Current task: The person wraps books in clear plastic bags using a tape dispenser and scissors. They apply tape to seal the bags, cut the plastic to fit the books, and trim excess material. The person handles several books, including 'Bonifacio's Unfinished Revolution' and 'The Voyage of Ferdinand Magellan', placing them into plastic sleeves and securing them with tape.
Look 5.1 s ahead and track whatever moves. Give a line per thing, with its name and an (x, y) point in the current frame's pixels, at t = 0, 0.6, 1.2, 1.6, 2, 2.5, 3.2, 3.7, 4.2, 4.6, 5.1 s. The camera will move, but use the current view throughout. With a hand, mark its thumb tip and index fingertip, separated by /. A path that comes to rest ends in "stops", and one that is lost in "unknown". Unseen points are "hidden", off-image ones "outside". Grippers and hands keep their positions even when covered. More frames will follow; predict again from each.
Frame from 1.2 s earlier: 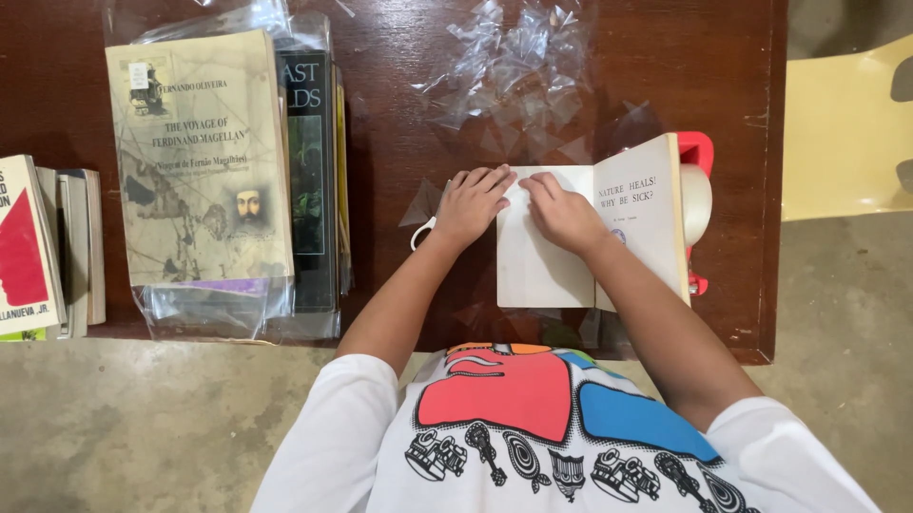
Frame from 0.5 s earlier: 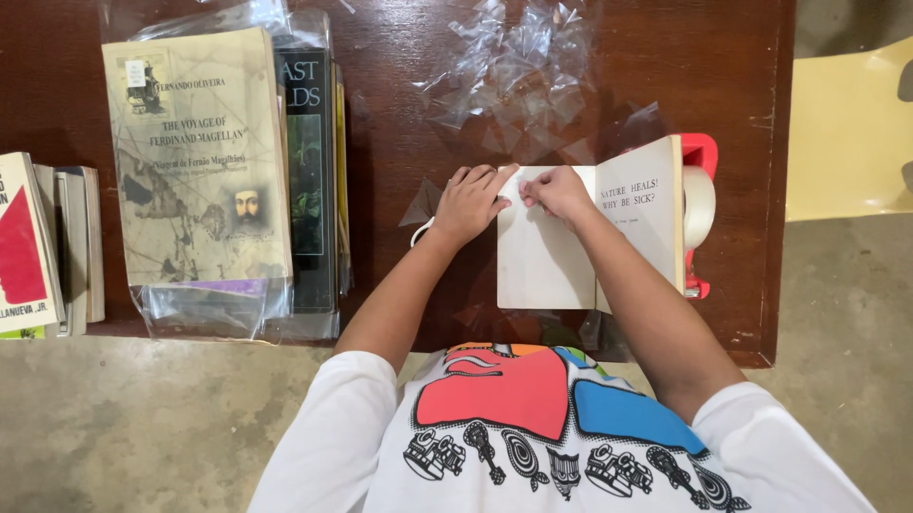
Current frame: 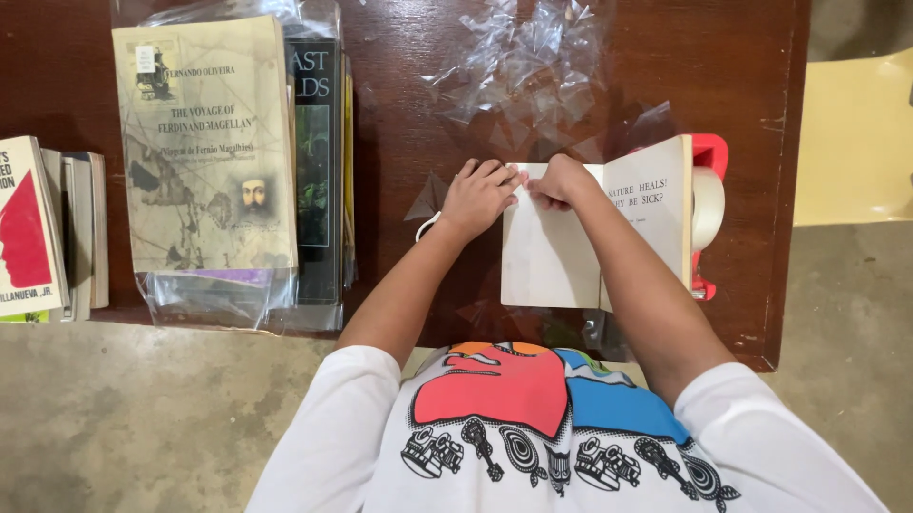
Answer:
open paperback 'Nature Heals! Why Be Sick?' with clear plastic cover: (599, 231) (601, 231) (597, 234) (591, 227) (589, 216) (581, 207) (580, 205) (590, 207) (607, 210) (594, 217) (596, 216)
short strip of clear tape: hidden hidden hidden hidden hidden hidden (658, 283) (610, 261) (564, 240) (556, 254) (558, 259)
left hand: (516, 201)/(519, 178) (514, 201)/(520, 178) (512, 201)/(518, 178) (509, 189)/(517, 169) (682, 242)/(615, 183) (625, 236)/(605, 174) (638, 234)/(614, 170) (652, 215)/(618, 179) (530, 336)/(525, 286) (533, 307)/(522, 294) (531, 304)/(523, 263)
right hand: (530, 188)/(544, 205) (528, 198)/(566, 215) (536, 191)/(569, 205) (578, 229)/(595, 216) (638, 303)/(633, 289) (672, 251)/(669, 252) (656, 298)/(655, 294) (715, 306)/(712, 303) (556, 241)/(549, 232) (544, 276)/(544, 251) (565, 284)/(552, 253)

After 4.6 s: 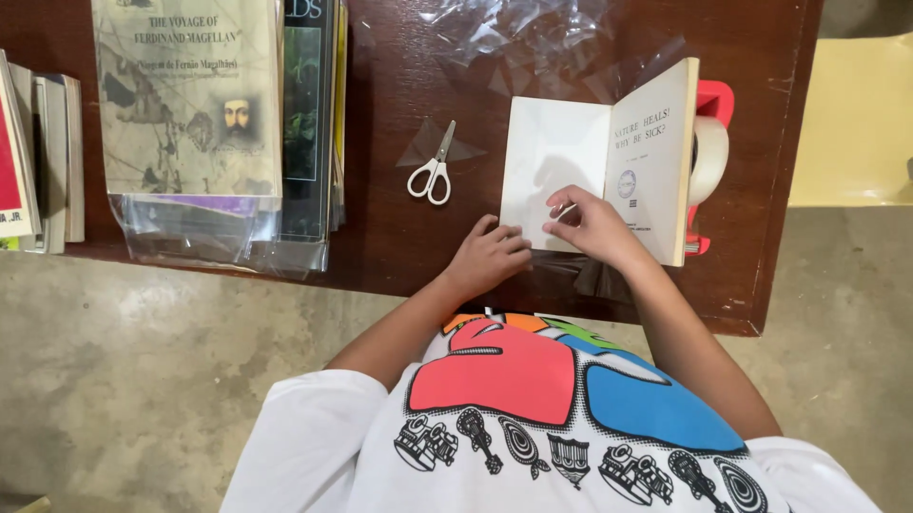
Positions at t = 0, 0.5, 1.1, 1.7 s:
short strip of clear tape: (564, 211) (565, 217) (572, 211) (579, 191)
left hand: (537, 267)/(526, 253) (535, 264)/(529, 221) (536, 248)/(549, 236) (567, 268)/(548, 230)
right hand: (550, 233)/(551, 208) (571, 244)/(559, 210) (567, 234)/(575, 191) (563, 204)/(587, 175)

